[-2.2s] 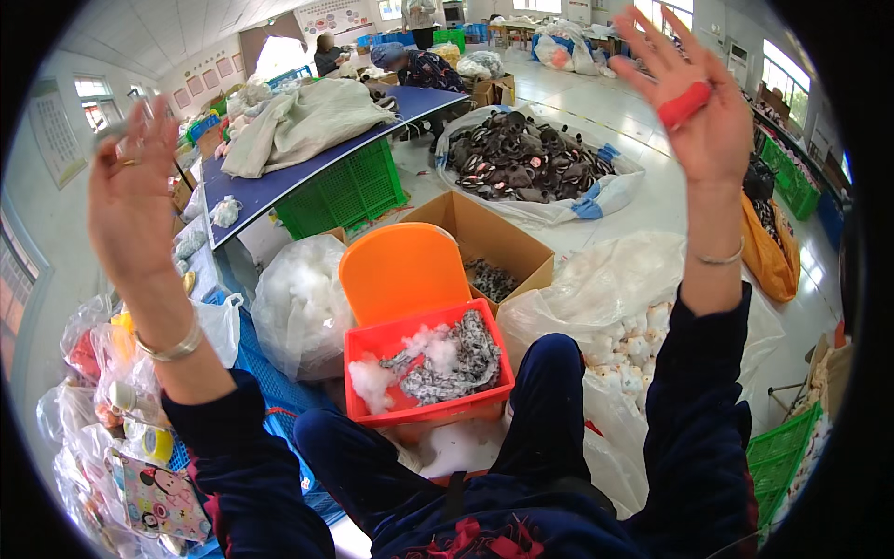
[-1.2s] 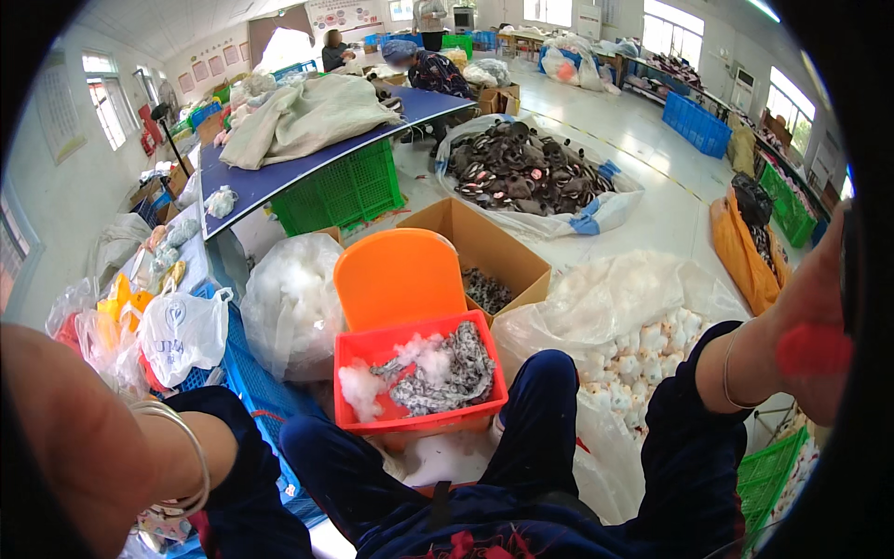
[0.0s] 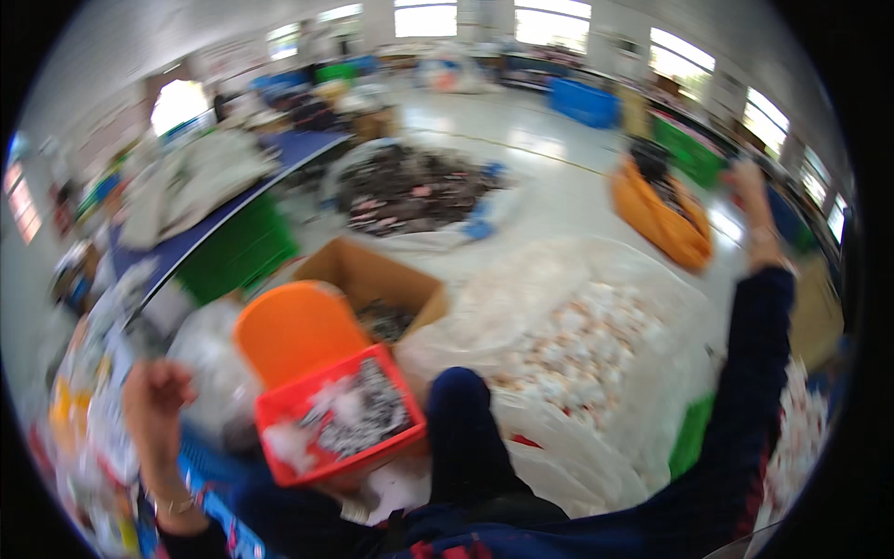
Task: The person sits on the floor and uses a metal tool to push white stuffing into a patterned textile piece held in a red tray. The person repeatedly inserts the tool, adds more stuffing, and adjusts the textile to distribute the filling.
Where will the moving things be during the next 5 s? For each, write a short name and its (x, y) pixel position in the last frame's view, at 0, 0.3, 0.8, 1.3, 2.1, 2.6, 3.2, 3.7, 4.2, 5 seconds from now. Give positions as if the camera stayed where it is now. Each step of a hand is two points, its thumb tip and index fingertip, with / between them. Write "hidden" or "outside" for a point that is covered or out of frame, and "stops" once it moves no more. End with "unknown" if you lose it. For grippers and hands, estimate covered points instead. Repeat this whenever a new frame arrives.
grey striped plush tail: hidden (167, 341) (168, 350) (74, 354) (86, 367) (106, 370) (117, 384) (117, 399) (130, 413) (174, 422)
metal tweezers: (671, 156) (633, 161) (603, 180) (702, 193) hidden hidden (514, 177) (537, 182) (570, 189) (414, 367)
left hand: (136, 364)/(158, 381) (164, 380)/(192, 402) (162, 384)/(189, 404) (87, 423)/(128, 445) (93, 413)/(127, 427) (113, 421)/(140, 434) (124, 428)/(150, 439) (124, 438)/(149, 449) (139, 450)/(162, 458) (181, 450)/(203, 459)
right hand: (714, 175)/(714, 180) (624, 181)/(618, 165) (590, 195)/(569, 178) (659, 199)/(603, 162) (652, 94)/outside (470, 130)/(493, 32) (457, 198)/(428, 141) (756, 283)/(758, 107) (505, 235)/(436, 180) (406, 390)/(393, 390)

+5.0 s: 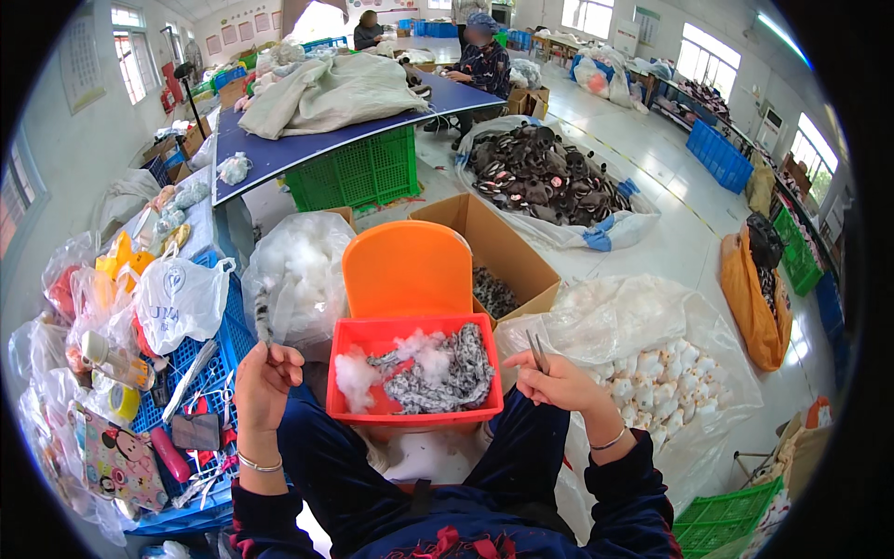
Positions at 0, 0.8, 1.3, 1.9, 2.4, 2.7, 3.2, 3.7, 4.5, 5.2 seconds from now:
grey striped plush tail: (263, 313) (302, 302) (336, 332) (332, 339) (335, 351) (394, 368) hidden hidden hidden hidden
metal tweezers: (538, 354) (731, 243) (730, 259) (728, 280) (489, 314) (427, 381) hidden hidden hidden hidden
pink cartoon-print fabric bag: (116, 458) (116, 458) (116, 458) (116, 458) (116, 458) (116, 458) (116, 458) (116, 458) (247, 422) (409, 354)
left hand: (256, 343)/(277, 361) (290, 339)/(314, 359) (324, 361)/(345, 380) (321, 365)/(341, 384) (331, 385)/(353, 404) (405, 421)/(414, 438) (374, 415)/(382, 423) (122, 460)/(110, 446) unknown
right hand: (521, 373)/(505, 367) (712, 248)/(677, 296) (770, 247)/(727, 325) (705, 273)/(658, 344) (452, 353)/(446, 373) (397, 411)/(398, 416) (513, 263)/(526, 253) (453, 354)/(448, 339) (434, 338)/(432, 331) (442, 311)/(439, 305)

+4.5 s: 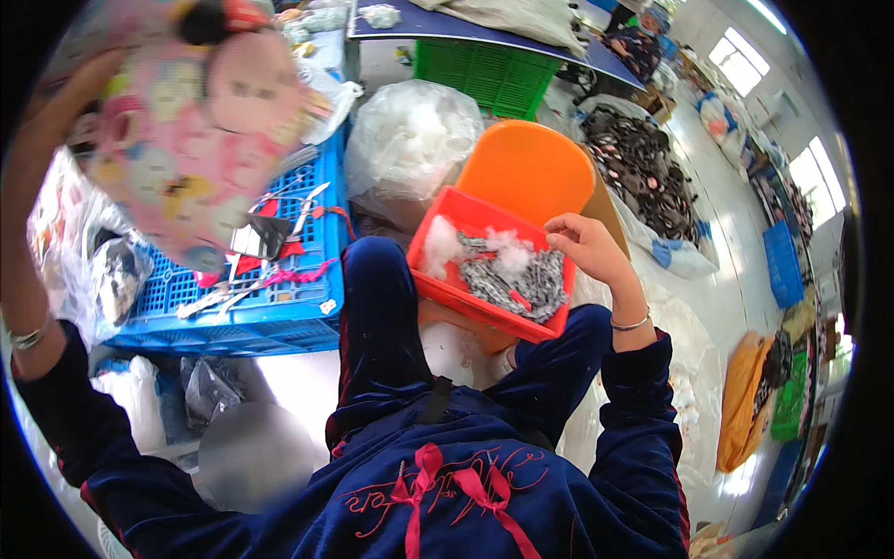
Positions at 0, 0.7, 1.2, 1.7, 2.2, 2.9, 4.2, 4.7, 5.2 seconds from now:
pink cartoon-print fabric bag: (305, 247) (506, 252) (505, 265) (501, 275) (506, 282) (507, 278) (506, 245) (491, 248) (490, 248)
white thread spool: hidden hidden hidden hidden hidden hidden (614, 168) (638, 176) (648, 176)
right hand: (554, 240)/(551, 235) (576, 221)/(572, 216) (550, 284)/(537, 269) (546, 267)/(536, 253) (503, 262)/(491, 253) (492, 276)/(482, 260) (634, 175)/(624, 165) (651, 193)/(656, 168) (656, 200)/(663, 169)

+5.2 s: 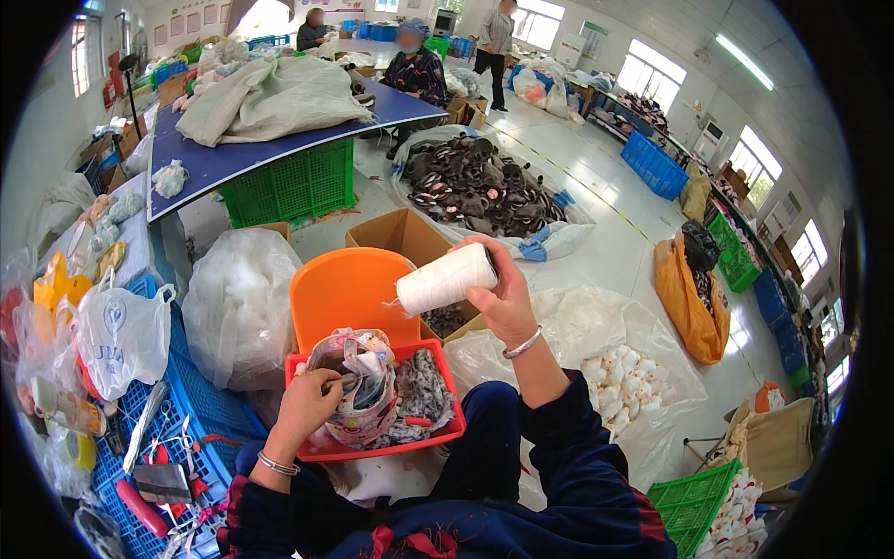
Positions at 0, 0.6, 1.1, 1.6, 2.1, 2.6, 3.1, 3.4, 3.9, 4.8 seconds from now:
metal tweezers: (339, 380) (337, 385) (327, 389) (333, 390) (334, 389) (334, 387) (334, 388) (334, 388) (334, 388) (305, 362)
white thread spool: (446, 279) (453, 273) (426, 79) hidden hidden hidden hidden hidden hidden hidden
left hand: (338, 386)/(339, 380) (329, 392)/(328, 384) (326, 395)/(325, 387) (331, 397)/(330, 388) (331, 395)/(330, 386) (333, 396)/(331, 386) (332, 395)/(331, 386) (332, 395)/(331, 386) (331, 396)/(331, 387) (295, 365)/(305, 358)
right hand: (469, 292)/(469, 239) (474, 263)/(463, 269) (436, 146)/(440, 162) (466, 357)/(467, 362) (477, 383)/(479, 383) (477, 380)/(478, 381) (477, 380)/(477, 380) (476, 380)/(478, 380) (475, 379)/(477, 380) (526, 258)/(499, 274)

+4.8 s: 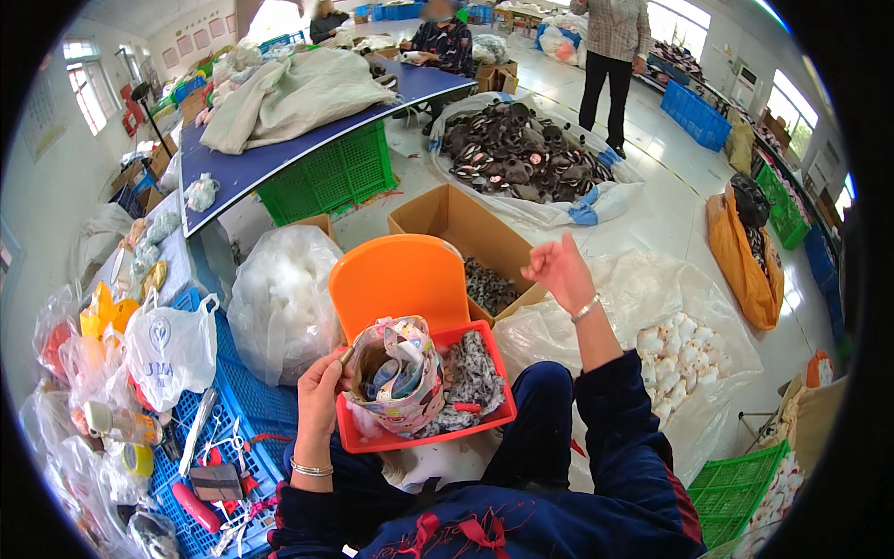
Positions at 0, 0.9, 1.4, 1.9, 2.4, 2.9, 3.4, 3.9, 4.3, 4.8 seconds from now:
metal tweezers: (345, 359) (358, 362) (338, 369) (339, 378) (382, 417) (431, 456) (454, 450) (463, 459) (429, 430) (384, 389)
pink cartoon-print fabric bag: (395, 375) (393, 376) (393, 374) (393, 376) (398, 377) (421, 390) (440, 398) (454, 397) (441, 404) (433, 399)
left hand: (335, 363)/(346, 355) (346, 371)/(356, 361) (332, 379)/(344, 361) (347, 382)/(349, 403) (360, 398)/(366, 379) (416, 455)/(432, 435) (432, 451)/(424, 448) (440, 461)/(436, 455) (437, 461)/(432, 459) (426, 455)/(427, 447)
right hand: (567, 230)/(539, 250) (564, 91)/(578, 127) (574, 112)/(575, 80) (475, 211)/(486, 181) (418, 353)/(409, 336) (394, 380)/(393, 378) (437, 408)/(437, 402) (455, 421)/(466, 415) (422, 426)/(411, 417) (420, 379)/(404, 337)

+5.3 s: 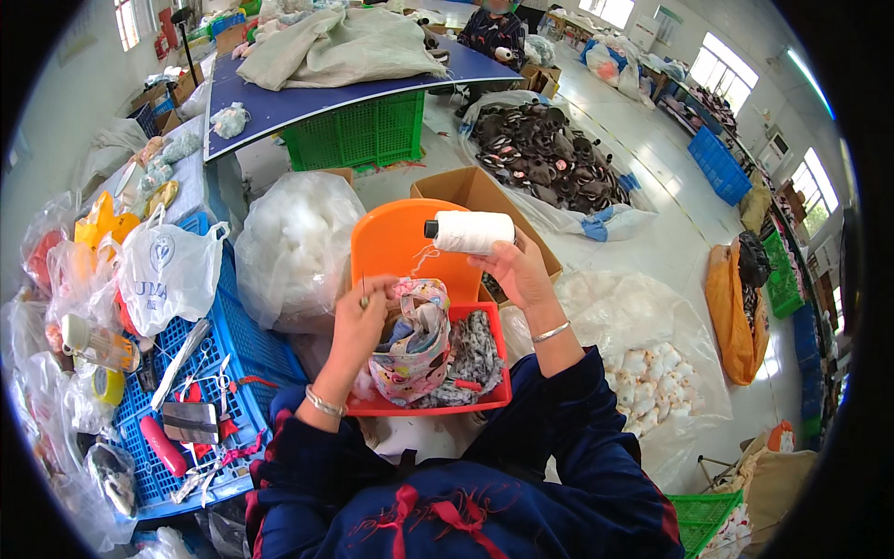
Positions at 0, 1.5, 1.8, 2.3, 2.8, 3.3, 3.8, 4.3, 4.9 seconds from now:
metal tweezers: (363, 295) (428, 180) (417, 181) (413, 180) (398, 178) (403, 177) (412, 179) hidden hidden
white thread spool with black core: (472, 232) (478, 180) (463, 176) (458, 174) (446, 170) (447, 172) (452, 179) (431, 192) (433, 193)
left hand: (385, 294)/(394, 282) (458, 184)/(465, 204) (445, 178)/(454, 191) (442, 174)/(450, 186) (423, 170)/(434, 188) (427, 170)/(435, 189) (436, 175)/(440, 197) (414, 191)/(420, 203) (418, 188)/(424, 201)
right hand: (497, 242)/(484, 221) (536, 163)/(529, 174) (572, 161)/(568, 168) (521, 175)/(518, 184) (557, 168)/(551, 170) (583, 132)/(610, 117) (540, 199)/(545, 194) (593, 240)/(570, 243) (575, 336)/(570, 337)

